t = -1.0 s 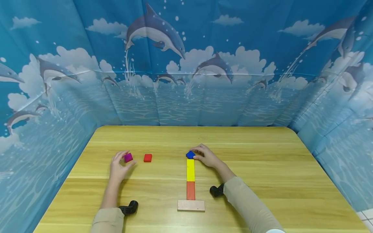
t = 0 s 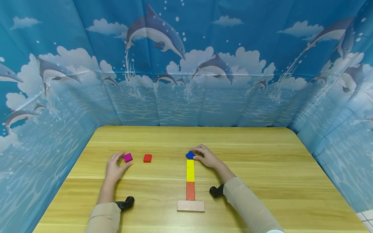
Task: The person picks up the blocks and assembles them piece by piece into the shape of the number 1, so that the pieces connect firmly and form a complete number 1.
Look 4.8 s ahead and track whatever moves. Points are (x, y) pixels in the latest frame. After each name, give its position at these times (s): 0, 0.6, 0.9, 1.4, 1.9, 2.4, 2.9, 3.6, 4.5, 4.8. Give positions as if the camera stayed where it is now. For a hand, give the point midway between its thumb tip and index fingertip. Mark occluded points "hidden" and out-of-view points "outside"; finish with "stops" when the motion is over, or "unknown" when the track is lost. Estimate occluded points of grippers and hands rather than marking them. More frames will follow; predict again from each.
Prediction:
magenta square block: (128, 158) (128, 158) (128, 158) (127, 158) (130, 157) (145, 153) (160, 154) (174, 154) (181, 157) (182, 157)
left hand: (134, 158) (133, 158) (132, 159) (131, 159) (134, 158) (150, 155) (165, 156) (179, 155) (187, 158) (188, 159)

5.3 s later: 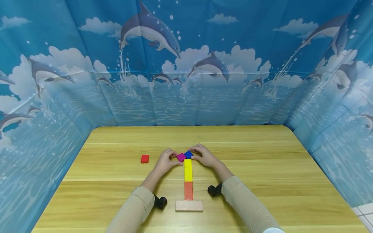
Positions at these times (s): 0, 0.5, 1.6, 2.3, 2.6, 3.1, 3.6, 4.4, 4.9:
left hand: (187, 160) (186, 158) (186, 157) (170, 152) (161, 152) (150, 155) (149, 157) stops

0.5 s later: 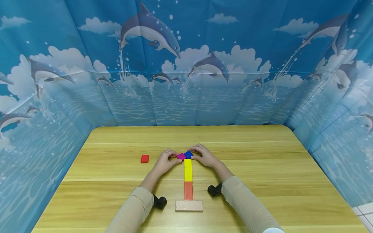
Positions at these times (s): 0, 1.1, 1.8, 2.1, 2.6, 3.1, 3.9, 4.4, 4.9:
left hand: (186, 158) (185, 157) (170, 152) (160, 152) (150, 155) (149, 157) (149, 158) (149, 159) (156, 160)

